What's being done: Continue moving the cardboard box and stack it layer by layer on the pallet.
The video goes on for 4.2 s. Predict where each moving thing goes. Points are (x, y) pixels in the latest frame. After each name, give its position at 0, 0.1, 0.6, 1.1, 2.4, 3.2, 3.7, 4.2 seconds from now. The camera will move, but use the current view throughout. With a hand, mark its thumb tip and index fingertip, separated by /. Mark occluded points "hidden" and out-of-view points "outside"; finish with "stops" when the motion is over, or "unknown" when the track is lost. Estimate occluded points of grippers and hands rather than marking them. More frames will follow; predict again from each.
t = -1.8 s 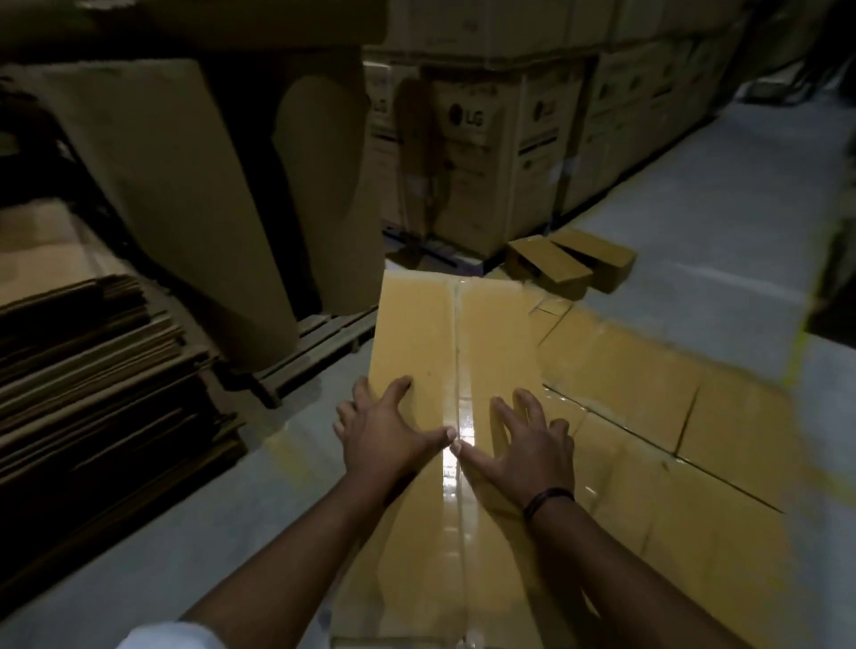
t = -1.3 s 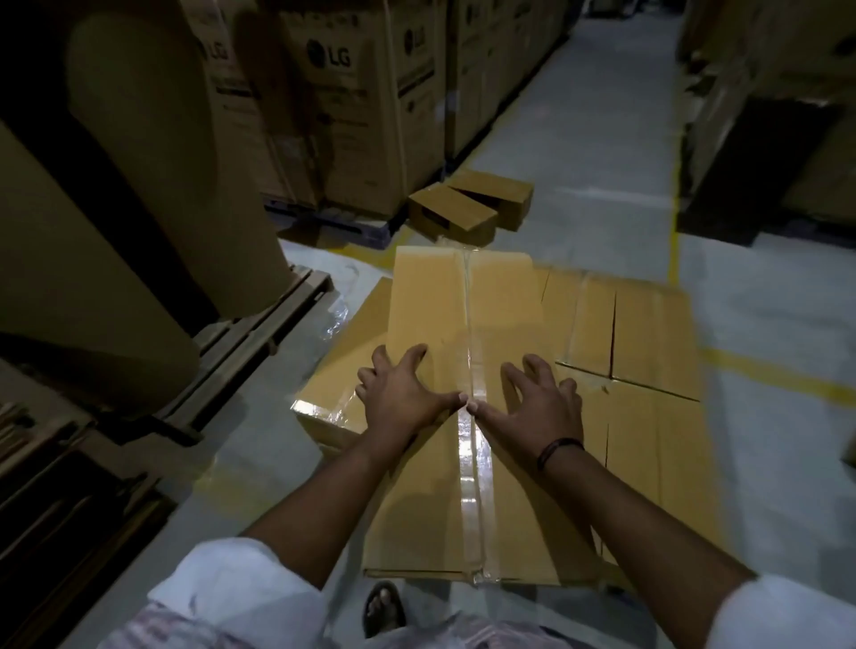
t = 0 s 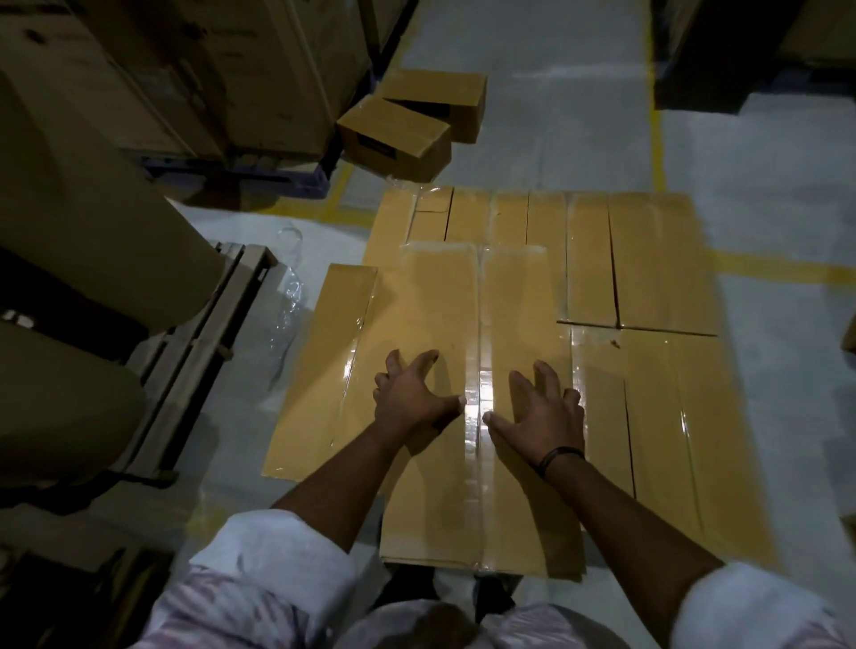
cardboard box with clear tape: (479, 399) (478, 394) (469, 376) (467, 376) (449, 403) (446, 463) (453, 427) (457, 417)
left hand: (463, 400)/(432, 351) (464, 396)/(435, 348) (451, 381)/(433, 342) (441, 388)/(427, 369) (373, 501)/(385, 467) (370, 585)/(384, 538) (390, 528)/(392, 481) (392, 513)/(392, 493)
right hand: (487, 416)/(514, 377) (487, 416)/(514, 376) (478, 407)/(503, 371) (481, 421)/(491, 385) (457, 520)/(473, 481) (498, 607)/(514, 563) (476, 531)/(490, 498) (481, 528)/(502, 500)

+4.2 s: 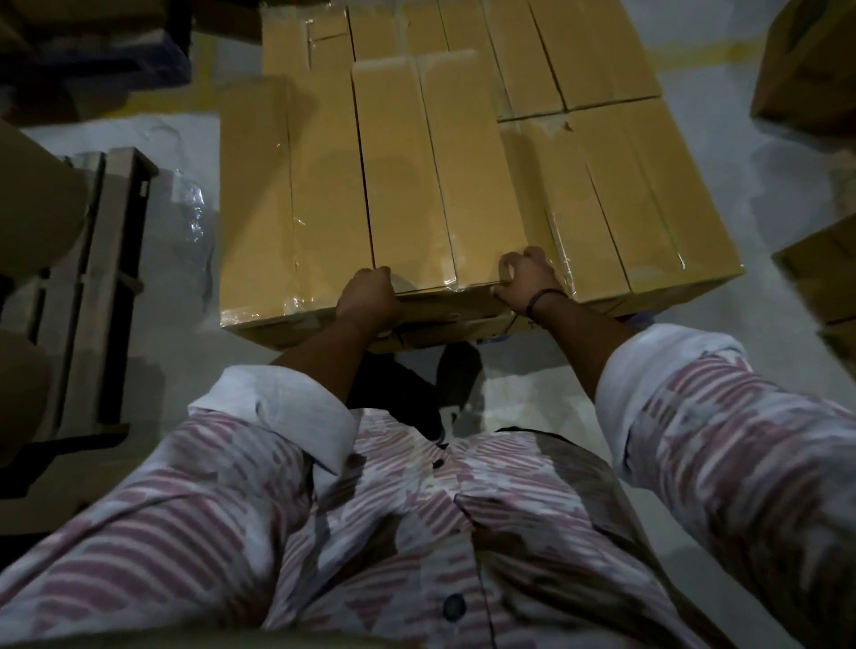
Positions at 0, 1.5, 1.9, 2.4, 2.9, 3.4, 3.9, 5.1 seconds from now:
cardboard box with clear tape: (437, 177) (438, 144) (435, 161) (440, 156) (440, 167) (435, 181) stops
left hand: (394, 306)/(387, 291) (445, 149)/(441, 148) (480, 133)/(473, 111) (489, 120)/(479, 92) (468, 117)/(454, 87) (431, 121)/(405, 85) (428, 149)/(399, 110) (534, 222)/(518, 188)
right hand: (493, 292)/(506, 264) (505, 162)/(515, 148) (499, 136)/(505, 131) (501, 121)/(495, 108) (476, 111)/(484, 78) (445, 84)/(449, 52) (448, 126)/(451, 95) (598, 211)/(614, 182)

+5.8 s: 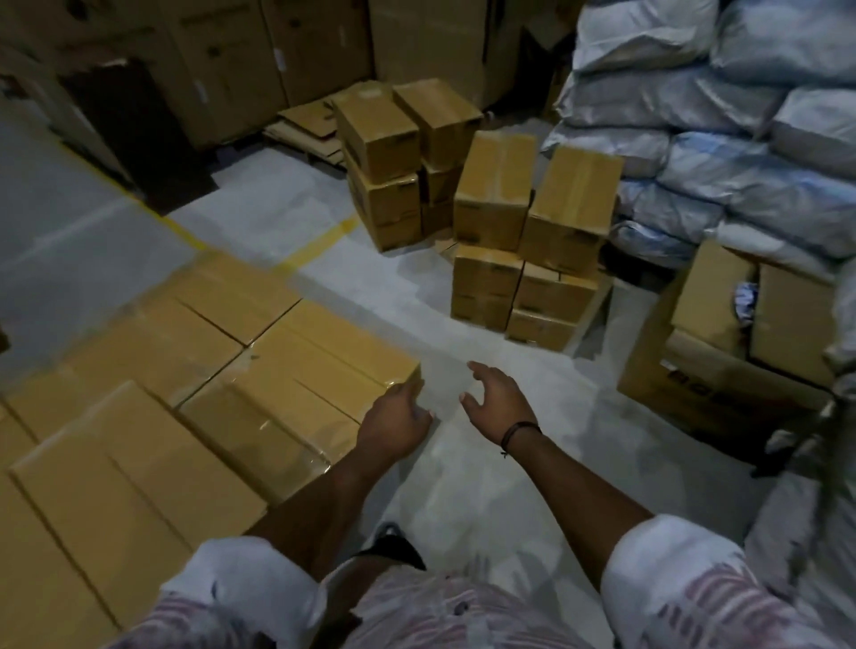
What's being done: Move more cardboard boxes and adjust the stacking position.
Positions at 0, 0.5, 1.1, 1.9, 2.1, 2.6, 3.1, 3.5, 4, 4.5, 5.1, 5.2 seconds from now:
cardboard box with yellow tape: (572, 205) (572, 205) (572, 205) (572, 205) (572, 205) (574, 207) (581, 200) (589, 179) (561, 170) (459, 201) (311, 301) (306, 314)
left hand: (433, 410)/(421, 388) (492, 296)/(482, 280) (537, 227)/(527, 223) (565, 178)/(558, 174) (565, 170)/(560, 166) (559, 179)/(554, 170) (571, 171)/(564, 163) (590, 146)/(571, 140) (569, 146)/(542, 133) (456, 182)/(421, 174) (307, 273)/(261, 282) (302, 283)/(254, 297)
right hand: (462, 394)/(471, 363) (528, 295)/(538, 280) (567, 232)/(574, 223) (597, 183)/(602, 182) (593, 177)/(599, 177) (589, 191)/(602, 187) (588, 179)/(602, 175) (602, 147)/(612, 147) (580, 145)/(590, 141) (464, 178)/(472, 172) (312, 272)/(317, 265) (306, 282)/(311, 276)

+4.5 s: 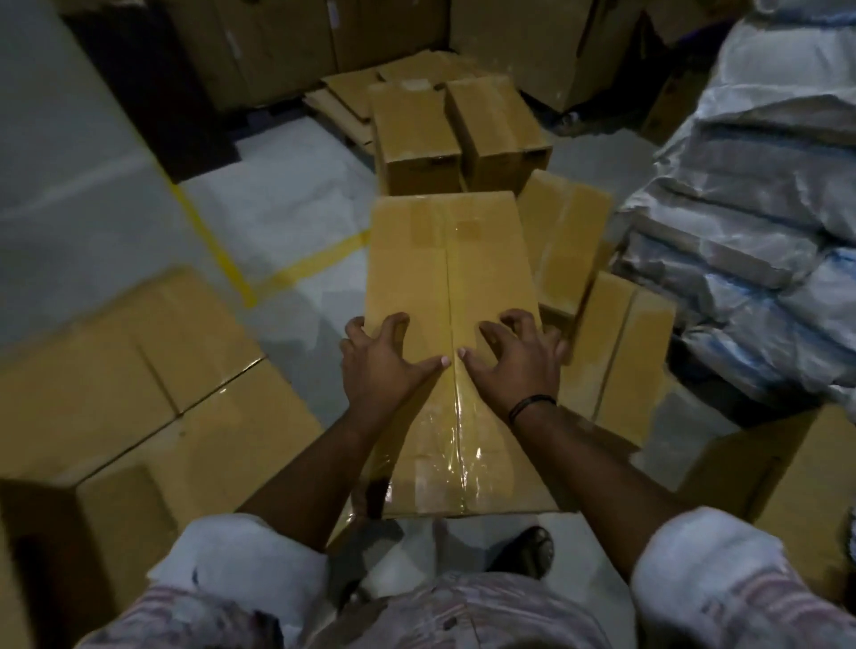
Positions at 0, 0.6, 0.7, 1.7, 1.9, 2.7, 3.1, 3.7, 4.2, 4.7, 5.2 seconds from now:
cardboard box with yellow tape: (453, 345) (178, 485) (163, 508) (94, 528) (113, 538) (120, 544) (108, 554) (101, 583) (98, 585) (99, 568) (102, 557)
left hand: (434, 362)/(387, 323) (127, 511)/(65, 499) (112, 533)/(43, 528) (46, 569)/(1, 557) (59, 585)/(23, 567) outside outside outside outside outside (134, 513)/(120, 485)
right hand: (451, 354)/(472, 334) (150, 494)/(179, 461) (134, 513)/(162, 480) (75, 536)/(99, 501) (95, 551)/(116, 517) (144, 623)/(152, 576) outside/(179, 631) outside/(200, 630) outside/(195, 631) (172, 628)/(190, 587) (170, 512)/(164, 494)

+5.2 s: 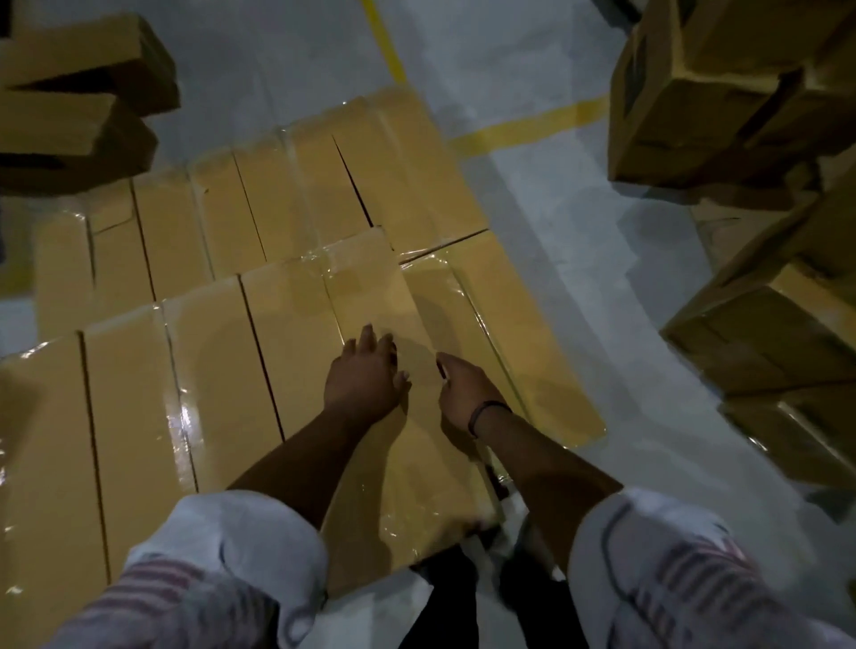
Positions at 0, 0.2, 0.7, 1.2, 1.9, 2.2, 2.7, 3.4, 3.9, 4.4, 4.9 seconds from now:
left hand: (406, 368)/(387, 331) (406, 344)/(393, 308) (411, 326)/(402, 284) (408, 329)/(400, 286) (409, 331)/(397, 290) (412, 332)/(397, 294) (374, 417)/(352, 375) (394, 474)/(370, 410) (650, 505)/(624, 420) outside outside
right hand: (450, 382)/(436, 357) (440, 350)/(429, 322) (424, 332)/(413, 294) (422, 334)/(410, 300) (417, 335)/(407, 300) (418, 337)/(407, 300) (388, 400)/(377, 347) (447, 446)/(451, 385) (749, 503)/(769, 434) outside outside

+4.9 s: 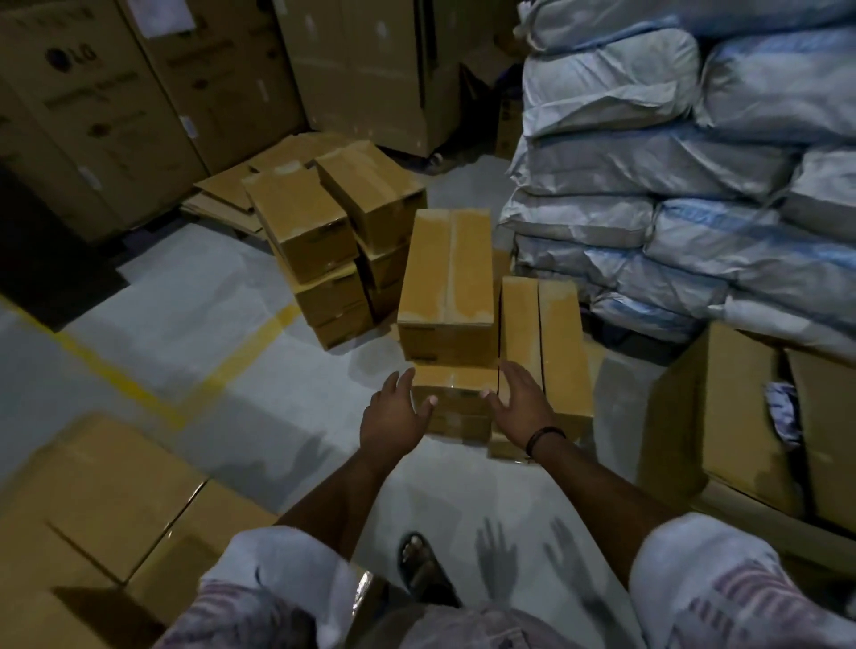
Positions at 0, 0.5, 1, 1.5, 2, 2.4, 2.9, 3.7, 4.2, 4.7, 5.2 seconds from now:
cardboard box with clear tape: (449, 281) (449, 281) (449, 281) (450, 284) (440, 298) (382, 351) (280, 494) (229, 592) (225, 581) (217, 577) (216, 582)
left hand: (434, 394)/(410, 367) (416, 307)/(399, 297) (429, 262)/(411, 259) (435, 269)/(416, 255) (429, 283)/(406, 269) (369, 349)/(334, 330) (257, 544)/(193, 526) (215, 648)/(159, 635) outside outside outside
right hand: (483, 391)/(499, 363) (466, 304)/(480, 288) (472, 264)/(482, 251) (464, 270)/(470, 257) (442, 278)/(451, 264) (384, 327)/(388, 310) (272, 499)/(268, 464) (245, 580)/(226, 547) (278, 597)/(259, 569) (332, 612)/(305, 590) (358, 586)/(331, 589)

